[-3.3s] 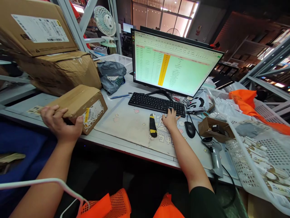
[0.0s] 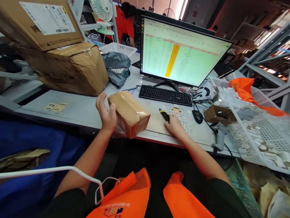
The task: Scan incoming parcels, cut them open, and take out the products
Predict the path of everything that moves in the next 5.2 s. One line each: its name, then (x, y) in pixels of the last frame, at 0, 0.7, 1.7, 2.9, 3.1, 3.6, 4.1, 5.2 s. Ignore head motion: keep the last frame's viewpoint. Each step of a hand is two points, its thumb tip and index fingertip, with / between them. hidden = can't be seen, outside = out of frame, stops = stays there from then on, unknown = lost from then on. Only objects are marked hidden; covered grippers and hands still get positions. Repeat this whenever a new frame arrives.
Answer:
small taped cardboard parcel with yellow sticker: (130, 113) (128, 112) hidden (131, 111) (134, 111) (142, 113) (141, 113) (122, 112)
black and yellow utility knife: (165, 116) (151, 133) (180, 129) (167, 122) (168, 122) (157, 111) (151, 109) (177, 121)
left hand: (116, 107)/(113, 98) (131, 125)/(132, 113) unknown
right hand: (167, 122)/(168, 116) (157, 140)/(153, 130) (180, 134)/(180, 128) (170, 128)/(169, 120) (170, 129)/(168, 120) (158, 114)/(159, 111) (151, 110)/(154, 111) (133, 119)/(129, 112)

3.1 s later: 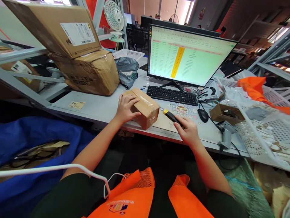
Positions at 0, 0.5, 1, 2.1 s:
small taped cardboard parcel with yellow sticker: (142, 108) (149, 110) (148, 110) (132, 107)
black and yellow utility knife: (173, 117) (163, 108) (157, 106) (182, 118)
left hand: (142, 114)/(139, 101) (158, 115)/(149, 107) (158, 115)/(148, 109) (140, 115)/(142, 106)
right hand: (175, 123)/(173, 116) (164, 109)/(164, 107) (158, 105)/(160, 107) (141, 114)/(138, 108)

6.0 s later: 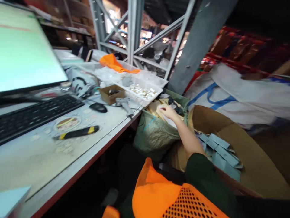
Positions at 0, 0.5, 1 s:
right hand: (160, 111)/(159, 111) (121, 109)/(127, 109) unknown

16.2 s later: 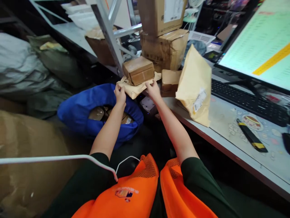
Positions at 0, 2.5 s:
left hand: (123, 86)/(118, 84) (84, 127)/(58, 102)
right hand: (145, 81)/(149, 79) (168, 148)/(166, 146)

